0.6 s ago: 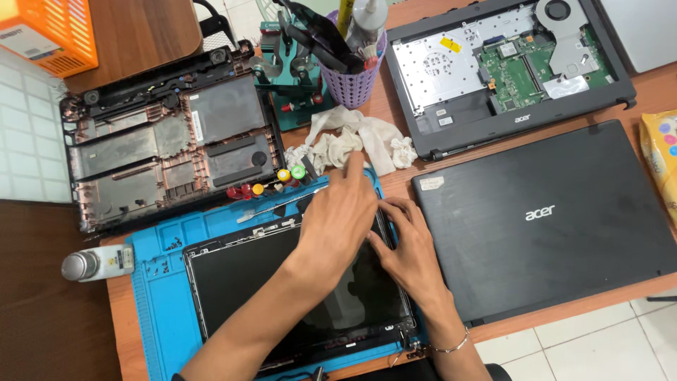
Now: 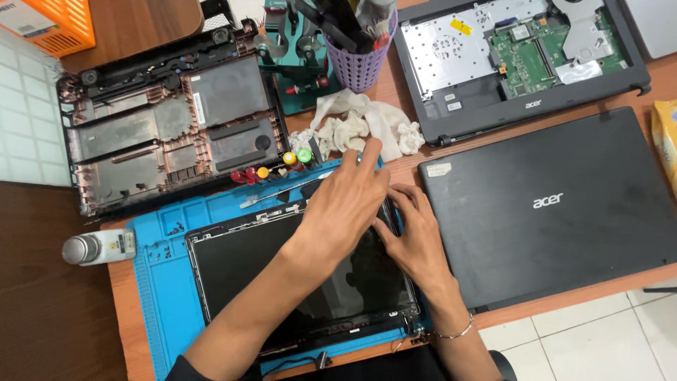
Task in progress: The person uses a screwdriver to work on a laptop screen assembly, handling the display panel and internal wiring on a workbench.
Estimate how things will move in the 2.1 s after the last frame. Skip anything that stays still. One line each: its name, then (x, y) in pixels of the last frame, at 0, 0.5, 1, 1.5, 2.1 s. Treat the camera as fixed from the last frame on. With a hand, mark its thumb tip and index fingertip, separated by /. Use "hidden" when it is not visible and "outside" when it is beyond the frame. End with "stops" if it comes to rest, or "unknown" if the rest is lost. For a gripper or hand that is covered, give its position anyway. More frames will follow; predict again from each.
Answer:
small precision screwdriver: (360, 159) (375, 157) hidden hidden (362, 164)
left hand: (362, 207)/(368, 179) (372, 190)/(372, 176) (356, 197)/(358, 174) (355, 201)/(363, 180) (343, 197)/(356, 173)

